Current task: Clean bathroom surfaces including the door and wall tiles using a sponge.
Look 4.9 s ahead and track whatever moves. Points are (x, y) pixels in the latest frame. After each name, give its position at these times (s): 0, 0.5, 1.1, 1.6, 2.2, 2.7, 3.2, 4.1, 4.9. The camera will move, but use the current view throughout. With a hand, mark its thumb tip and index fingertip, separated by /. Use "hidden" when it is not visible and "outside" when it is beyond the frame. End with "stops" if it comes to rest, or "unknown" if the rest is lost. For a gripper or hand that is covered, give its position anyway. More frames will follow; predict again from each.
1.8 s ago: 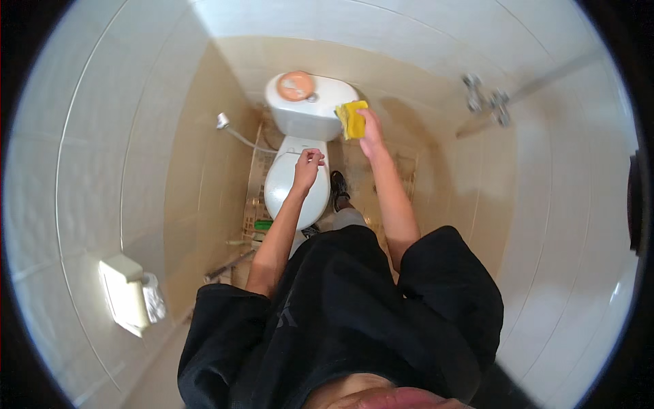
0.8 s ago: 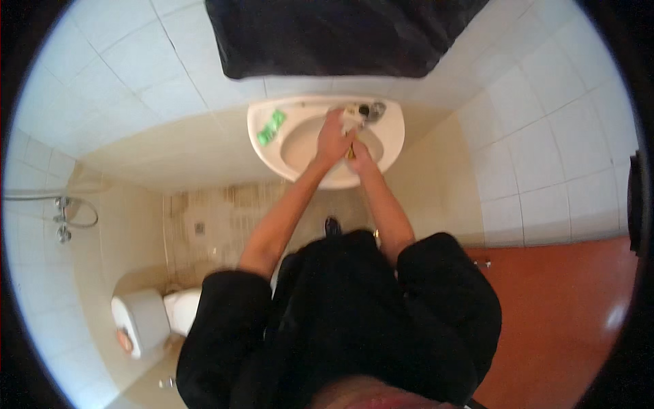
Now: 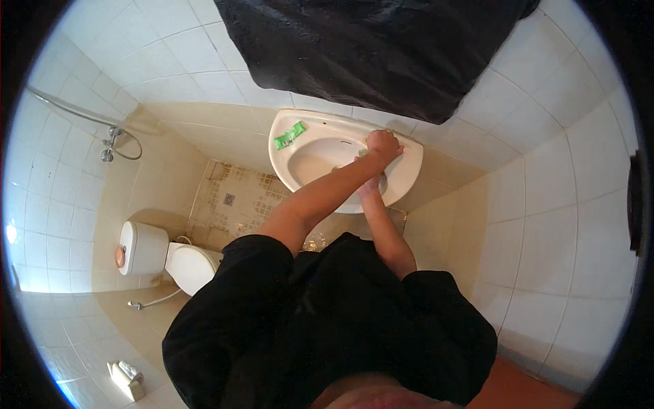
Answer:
yellow and green sponge: (363, 155) (363, 156) (362, 156) (358, 174) (419, 245) (469, 314) (402, 325) outside outside
reddish-brown door: (526, 389) (526, 389) (526, 389) (526, 389) (526, 389) outside outside outside hidden
left hand: (404, 148)/(389, 146) (407, 151)/(393, 151) (406, 145)/(389, 147) (394, 153)/(384, 138) (440, 197)/(443, 191) (467, 375)/(498, 358) (360, 388)/(382, 375) outside outside
right hand: (374, 157)/(367, 152) (373, 159)/(366, 152) (372, 163)/(367, 155) (372, 157)/(368, 156) (425, 194)/(426, 189) (473, 327)/(478, 321) (385, 356)/(399, 357) outside outside

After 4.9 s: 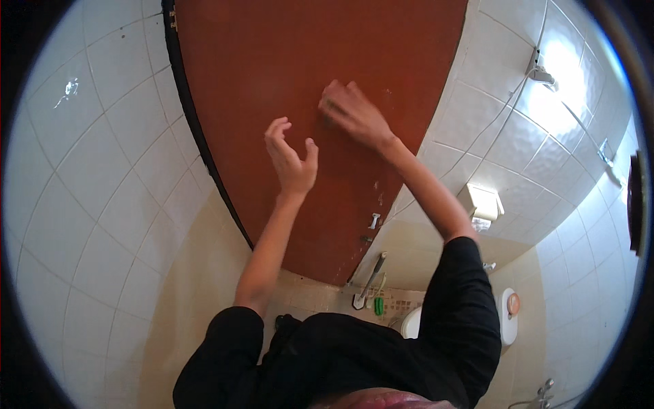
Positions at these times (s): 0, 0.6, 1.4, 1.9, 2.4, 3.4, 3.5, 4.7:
yellow and green sponge: (329, 109) (304, 154) (381, 47) outside outside outside outside (192, 99)
left hand: (309, 141)/(291, 123) (252, 115)/(239, 94) (257, 129)/(237, 105) (259, 127)/(245, 105) (257, 126)/(246, 104) (256, 125)/(248, 105) (256, 125)/(248, 105) (254, 147)/(231, 126)
right hand: (342, 115)/(326, 104) (309, 153)/(293, 146) (372, 54)/(367, 34) outside outside outside outside (198, 89)/(183, 85)

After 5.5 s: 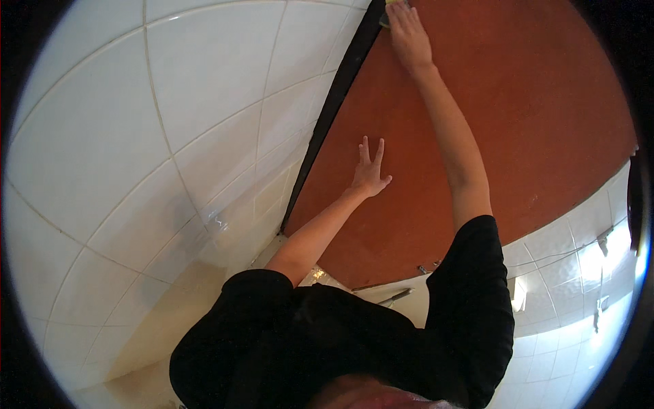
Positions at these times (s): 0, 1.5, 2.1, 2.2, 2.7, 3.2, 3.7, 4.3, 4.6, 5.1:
yellow and green sponge: (391, 14) hidden outside outside outside (408, 24) (350, 100) (351, 192) (459, 202) (445, 231)
left hand: (390, 178)/(380, 137) (414, 149)/(401, 113) (416, 151)/(417, 115) (409, 151)/(414, 119) (398, 151)/(412, 123) (369, 183)/(367, 158) (333, 229)/(321, 216) (311, 277)/(303, 262) (310, 277)/(305, 263) (326, 257)/(323, 243)

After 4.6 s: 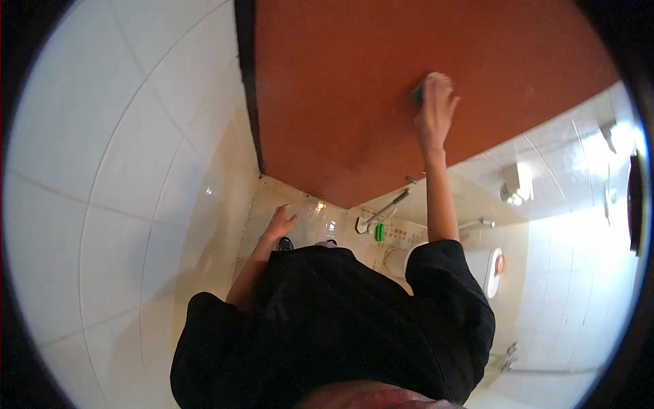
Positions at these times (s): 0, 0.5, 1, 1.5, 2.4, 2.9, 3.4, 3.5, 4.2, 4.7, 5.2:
yellow and green sponge: (424, 89) (420, 124) (454, 107) (436, 119) (402, 120) (380, 132) (375, 137) (376, 139) (352, 63) (430, 69) outside
left hand: (298, 216)/(289, 204) (304, 191)/(296, 177) (282, 208)/(273, 199) (342, 203)/(334, 192) (419, 168)/(412, 161) (418, 181)/(411, 172) (416, 187)/(409, 177) (418, 188)/(410, 179) (382, 213)/(375, 203) (316, 224)/(310, 213) (322, 174)/(317, 158)
right hand: (429, 105)/(430, 82) (420, 134)/(427, 117) (437, 106)/(457, 96) (435, 126)/(434, 110) (405, 137)/(399, 123) (386, 150)/(377, 136) (381, 157)/(372, 143) (381, 158)/(372, 143) (349, 87)/(341, 67) (430, 83)/(425, 60) (484, 13)/outside

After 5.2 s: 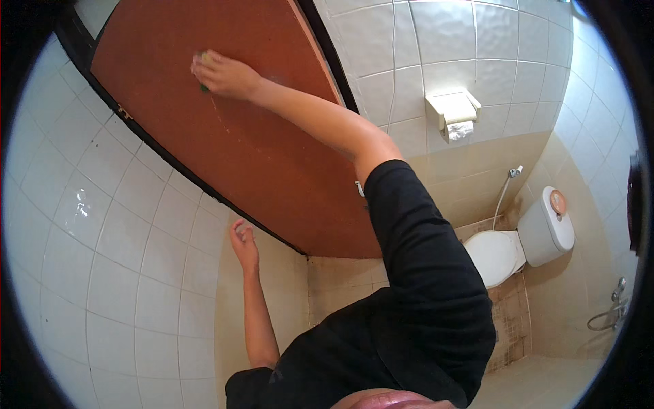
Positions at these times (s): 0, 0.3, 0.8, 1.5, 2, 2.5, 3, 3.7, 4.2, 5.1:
yellow and green sponge: (204, 71) (233, 91) (227, 61) (264, 135) (262, 103) hidden hidden (343, 216) (350, 220) (329, 228)
left hand: (247, 226)/(242, 219) (245, 213)/(240, 206) (245, 213)/(238, 207) (265, 210)/(259, 208) (239, 206)/(234, 200) (228, 208)/(228, 204) (292, 196)/(284, 184) (333, 259)/(324, 253) (331, 264)/(322, 259) (333, 263)/(325, 258)
right hand: (215, 86)/(202, 74) (239, 100)/(226, 95) (237, 69)/(227, 59) (274, 132)/(257, 127) (276, 113)/(257, 109) (271, 98)/(254, 96) (309, 139)/(293, 134) (348, 213)/(338, 212) (358, 220)/(348, 218) (335, 224)/(325, 224)

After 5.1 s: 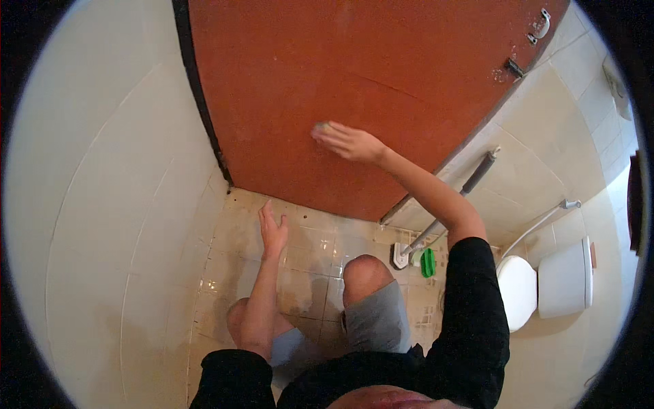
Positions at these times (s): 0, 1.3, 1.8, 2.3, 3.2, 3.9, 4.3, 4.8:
yellow and green sponge: (322, 132) hidden (251, 88) (252, 144) (240, 143) (340, 117) (304, 139) (248, 47)
left hand: (281, 217)/(268, 202) (275, 213)/(261, 202) (265, 217)/(252, 208) (264, 212)/(250, 202) (260, 211)/(246, 202) (277, 213)/(268, 204) (286, 207)/(280, 200) (257, 199)/(270, 202)
right hand: (338, 130)/(321, 118) outside (273, 94)/(254, 84) (263, 148)/(248, 141) (251, 155)/(235, 145) (353, 139)/(340, 125) (320, 143)/(301, 134) (265, 40)/(239, 34)

